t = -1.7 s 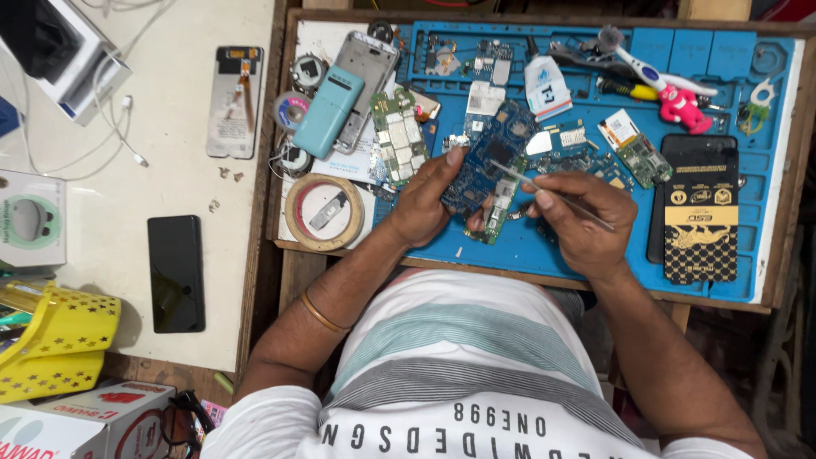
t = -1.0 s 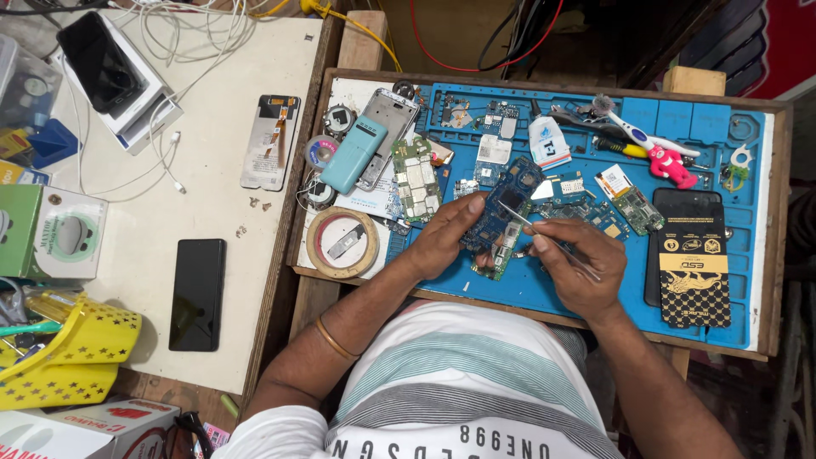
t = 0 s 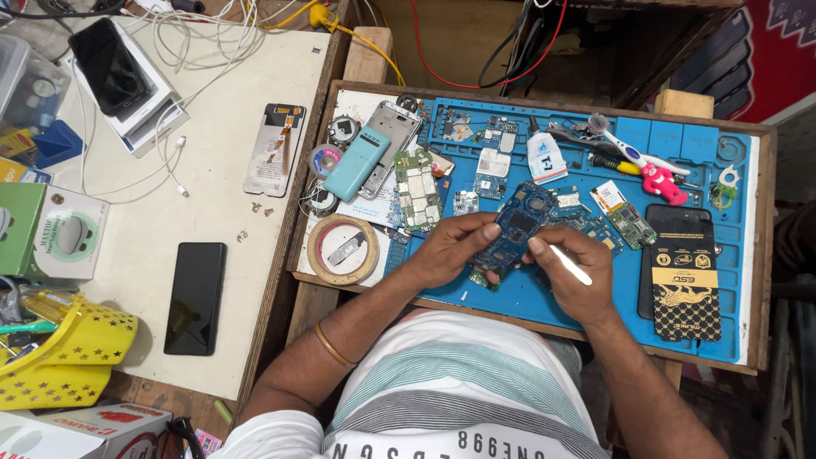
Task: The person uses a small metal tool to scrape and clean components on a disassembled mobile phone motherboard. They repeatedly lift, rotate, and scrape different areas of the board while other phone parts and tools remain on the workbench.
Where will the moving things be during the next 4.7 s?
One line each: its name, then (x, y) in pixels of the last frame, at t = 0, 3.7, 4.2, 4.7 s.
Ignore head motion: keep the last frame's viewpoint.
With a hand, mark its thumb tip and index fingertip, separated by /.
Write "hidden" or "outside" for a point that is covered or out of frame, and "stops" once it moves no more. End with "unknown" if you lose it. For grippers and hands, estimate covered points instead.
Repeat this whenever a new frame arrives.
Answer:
blue phone motherboard: (515, 228) (530, 245) (536, 239) (542, 225)
slim metal tweezers: (558, 254) (575, 261) (582, 254) (580, 247)
right hand: (534, 245)/(529, 243) (550, 243)/(546, 257) (558, 239)/(552, 250) (558, 237)/(556, 234)

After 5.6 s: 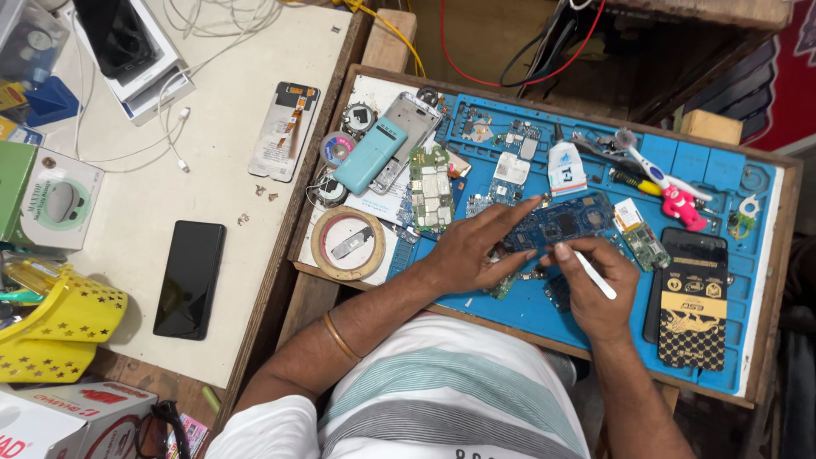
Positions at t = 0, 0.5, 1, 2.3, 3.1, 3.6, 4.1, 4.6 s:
blue phone motherboard: (557, 223) (549, 208) (484, 148) (535, 205) (544, 199) (514, 168) (529, 193) (525, 194)
slim metal tweezers: (581, 260) (601, 257) (565, 255) (580, 247) (584, 262) (567, 258) (565, 249) (555, 249)
left hand: (530, 259)/(534, 194) (531, 254)/(525, 186) (471, 187)/(484, 152) (485, 197)/(501, 243) (513, 240)/(533, 187) (490, 194)/(494, 170) (500, 213)/(514, 184) (511, 235)/(519, 184)
right hand: (561, 248)/(559, 248) (583, 241)/(577, 232) (551, 256)/(548, 240) (579, 255)/(583, 229) (571, 252)/(571, 226) (556, 257)/(556, 235) (561, 254)/(562, 233) (547, 259)/(549, 240)

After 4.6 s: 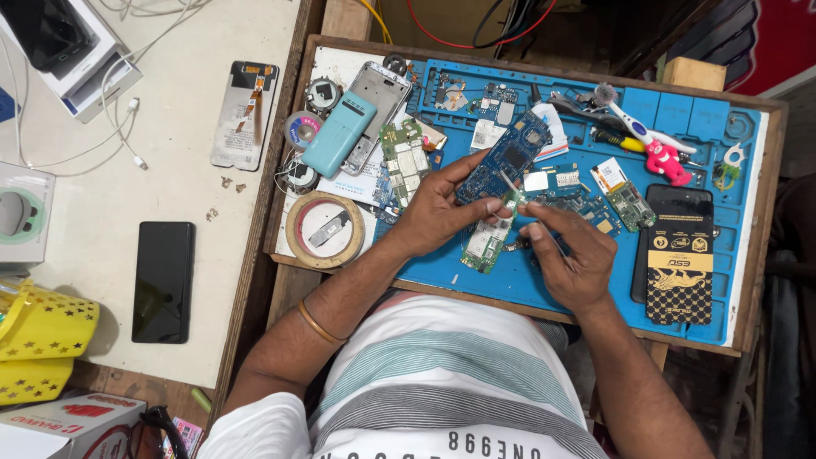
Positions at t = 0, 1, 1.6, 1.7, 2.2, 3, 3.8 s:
blue phone motherboard: (505, 161) (513, 171) (531, 204) (531, 201) (520, 207) (514, 216) (520, 212)
slim metal tweezers: (538, 215) (554, 216) (576, 213) (575, 213) (558, 233) (550, 242) (559, 236)
left hand: (493, 204)/(498, 151) (494, 212)/(497, 155) (497, 216)/(513, 180) (497, 207)/(511, 171) (486, 185)/(482, 173) (486, 184)/(485, 177) (489, 188)/(485, 180)
right hand: (531, 226)/(531, 206) (549, 216)/(547, 201) (565, 208)/(554, 210) (562, 212)/(552, 210) (528, 234)/(540, 224) (512, 254)/(532, 233) (527, 242)/(541, 223)

